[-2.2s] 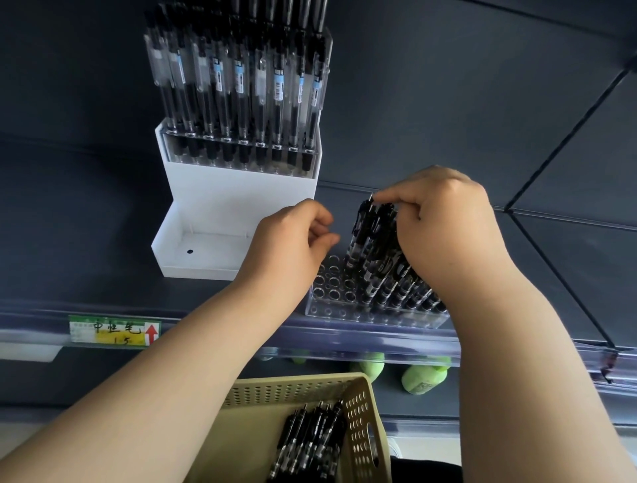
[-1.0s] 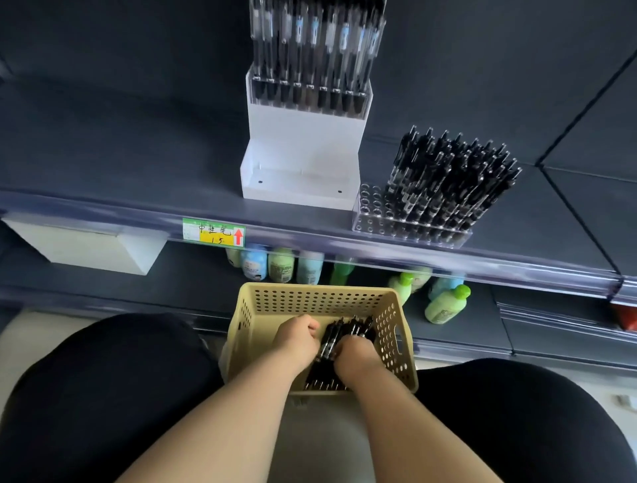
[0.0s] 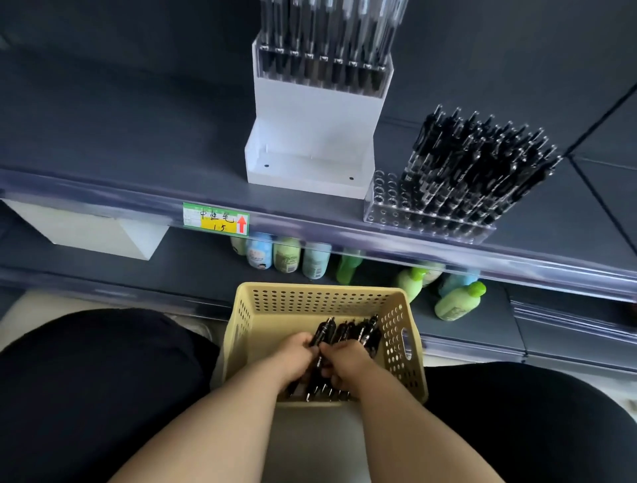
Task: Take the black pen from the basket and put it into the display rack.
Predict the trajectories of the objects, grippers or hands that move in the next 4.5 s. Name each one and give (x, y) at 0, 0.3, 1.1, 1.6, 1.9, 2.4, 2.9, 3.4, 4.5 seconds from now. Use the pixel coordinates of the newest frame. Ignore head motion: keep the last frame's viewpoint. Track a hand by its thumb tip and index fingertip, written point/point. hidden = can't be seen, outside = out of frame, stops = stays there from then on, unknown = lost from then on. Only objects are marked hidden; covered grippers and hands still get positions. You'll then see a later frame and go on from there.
black retractable pen: (311, 351) (304, 353) (338, 221) (405, 121) (406, 117) (403, 118) (419, 130) (419, 132) (425, 163)
black retractable pen: (320, 359) (314, 357) (374, 219) (454, 102) (449, 120) (428, 144) hidden hidden hidden
left hand: (316, 349)/(321, 350) (310, 353)/(311, 349) (347, 218)/(342, 200) (415, 120)/(411, 100) (416, 118)/(416, 99) (415, 118)/(412, 98) (428, 133)/(428, 112) (425, 137)/(431, 114) (439, 159)/(437, 144)
right hand: (320, 345)/(321, 356) (304, 360)/(306, 364) (367, 218)/(380, 212) (447, 89)/(459, 77) (442, 102)/(448, 89) (437, 113)/(439, 101) (444, 124)/(430, 116) (448, 128)/(424, 117) (458, 112)/(445, 104)

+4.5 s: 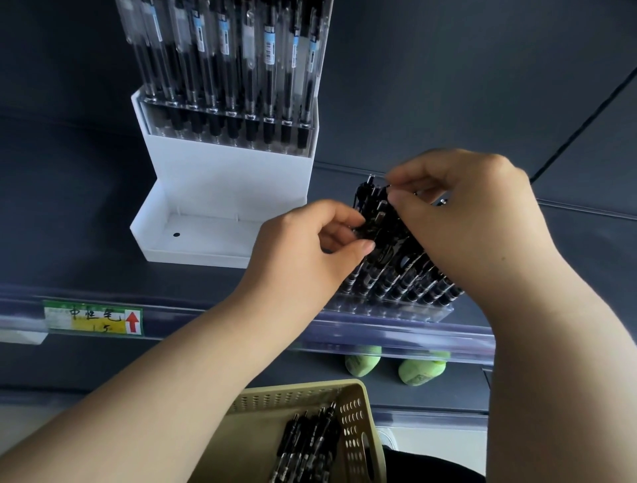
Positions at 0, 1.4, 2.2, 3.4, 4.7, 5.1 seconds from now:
black retractable pen: hidden hidden (276, 470) (249, 336) (299, 194) (341, 210)
black retractable pen: hidden hidden (304, 449) (329, 255) (328, 214) hidden
left hand: (376, 243)/(371, 225) (233, 430)/(252, 410) (287, 431)/(287, 422) (274, 271)/(249, 225) (309, 167)/(293, 134) (347, 193)/(344, 157)
right hand: (394, 188)/(375, 178) (319, 446)/(321, 426) (306, 433)/(340, 416) (383, 233)/(389, 224) (363, 162)/(352, 153) (376, 159)/(365, 145)

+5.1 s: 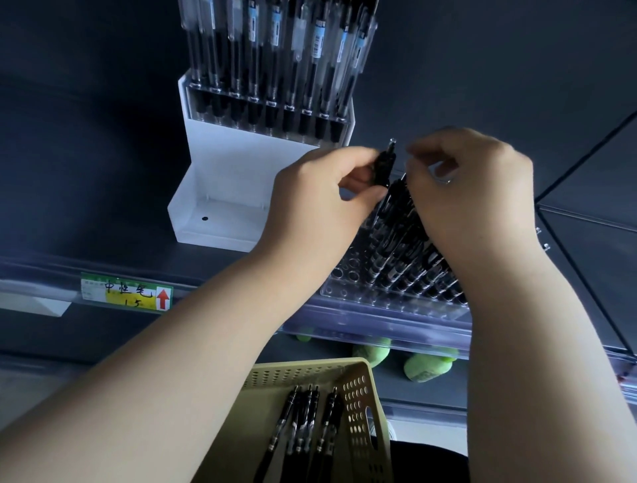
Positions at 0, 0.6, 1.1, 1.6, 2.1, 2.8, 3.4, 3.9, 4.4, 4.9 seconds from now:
black retractable pen: (376, 204) (379, 225) (371, 229) hidden hidden hidden hidden hidden hidden hidden
black retractable pen: hidden hidden hidden hidden hidden hidden hidden (282, 453) (267, 445) (266, 441)
left hand: (384, 187)/(384, 153) (380, 213)/(392, 187) (375, 212)/(366, 212) (311, 259)/(321, 228) (233, 424)/(246, 397) (243, 438)/(265, 419) (299, 443)/(294, 436) (295, 438)/(287, 428) (274, 437)/(273, 428) (269, 428)/(268, 417)
right hand: (416, 157)/(404, 142) (429, 156)/(413, 141) (435, 154)/(418, 140) (358, 252)/(340, 231) (317, 429)/(309, 407) outside/(301, 472) (309, 430)/(314, 434) (296, 420)/(302, 433) (286, 440)/(306, 427) (277, 428)/(290, 426)

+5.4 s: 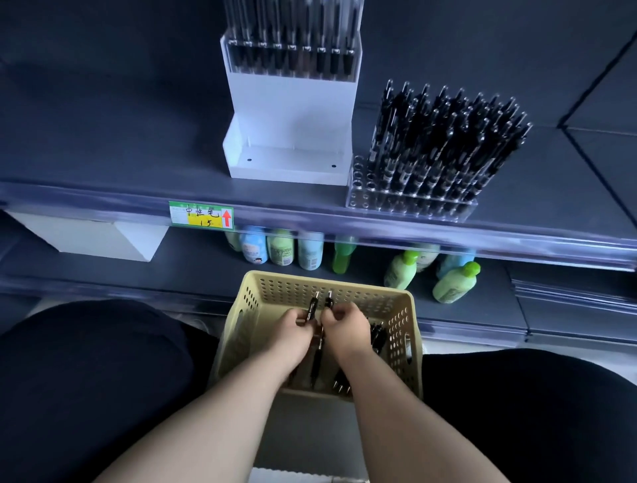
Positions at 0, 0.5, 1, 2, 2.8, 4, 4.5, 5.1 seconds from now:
black retractable pen: (306, 329) (311, 248) (348, 125) (361, 111) (387, 150) hidden hidden hidden
black retractable pen: (321, 339) (338, 223) (398, 85) (387, 119) hidden hidden hidden hidden
left hand: (312, 318)/(311, 312) (325, 242)/(325, 226) (360, 122)/(358, 99) (378, 99)/(371, 91) (406, 150)/(395, 137) (319, 248)/(323, 225) (320, 326)/(321, 317) (344, 341)/(349, 342)
right hand: (328, 308)/(333, 308) (344, 206)/(347, 190) (400, 55)/(400, 51) (398, 84)/(390, 87) (413, 79)/(403, 83) (341, 273)/(331, 256) (345, 364)/(346, 349) (353, 339)/(358, 343)

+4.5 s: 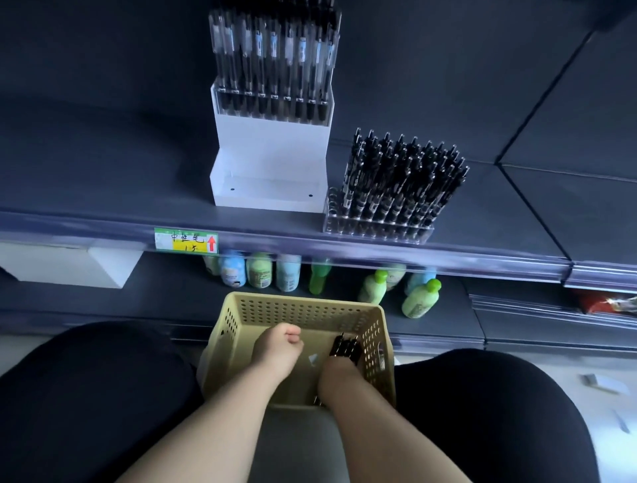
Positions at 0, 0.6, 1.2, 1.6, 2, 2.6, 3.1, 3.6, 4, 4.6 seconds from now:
black retractable pen: hidden hidden (307, 361) (303, 316) (289, 223) (306, 144) (304, 142) (302, 141) (320, 140) (339, 162)
black retractable pen: hidden hidden (316, 360) (319, 318) (316, 215) (343, 119) (347, 133) (336, 146) stops
left hand: (300, 345)/(300, 335) (322, 358)/(327, 359) (316, 351)/(314, 349) (302, 312)/(298, 292) (296, 216)/(294, 196) (306, 131)/(303, 126) (305, 131)/(303, 123) (304, 131)/(302, 120) (322, 132)/(322, 117) (343, 159)/(339, 141)
right hand: (324, 380)/(324, 366) (331, 355)/(335, 359) (315, 341)/(318, 347) (315, 309)/(323, 302) (314, 195)/(320, 191) (367, 84)/(361, 88) (367, 102)/(356, 103) (355, 117)/(345, 114) (356, 122)/(343, 120) (367, 115)/(356, 113)

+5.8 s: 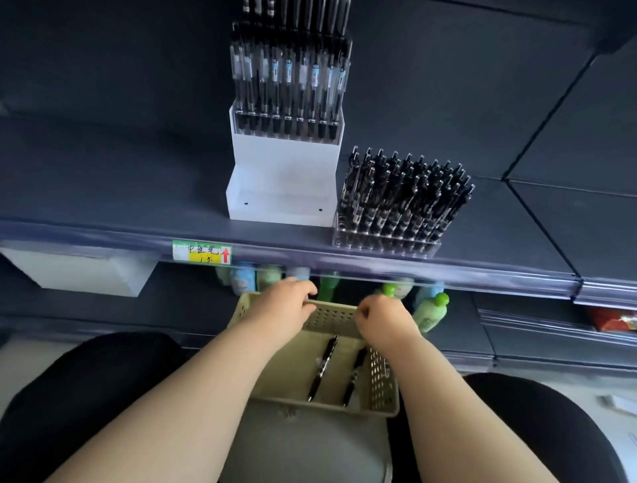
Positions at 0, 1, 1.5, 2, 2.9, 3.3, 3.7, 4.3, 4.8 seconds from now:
black retractable pen: (322, 368) (321, 382) (317, 385) (325, 328) (319, 185) (310, 175) (314, 179) (350, 191) (349, 204)
black retractable pen: (354, 376) (342, 387) (335, 379) (345, 337) (361, 168) (356, 172) (348, 181) hidden hidden
left hand: (315, 302)/(317, 289) (322, 355)/(320, 347) (323, 353)/(317, 349) (335, 314)/(329, 315) (320, 162)/(322, 149) (311, 151)/(311, 136) (316, 156)/(314, 144) (357, 183)/(359, 163) (356, 183)/(355, 161)
right hand: (362, 312)/(359, 315) (355, 345)/(352, 354) (323, 358)/(323, 358) (341, 304)/(341, 314) (364, 135)/(363, 120) (358, 148)/(357, 128) (366, 156)/(354, 146) (381, 146)/(371, 139) (393, 144)/(381, 135)

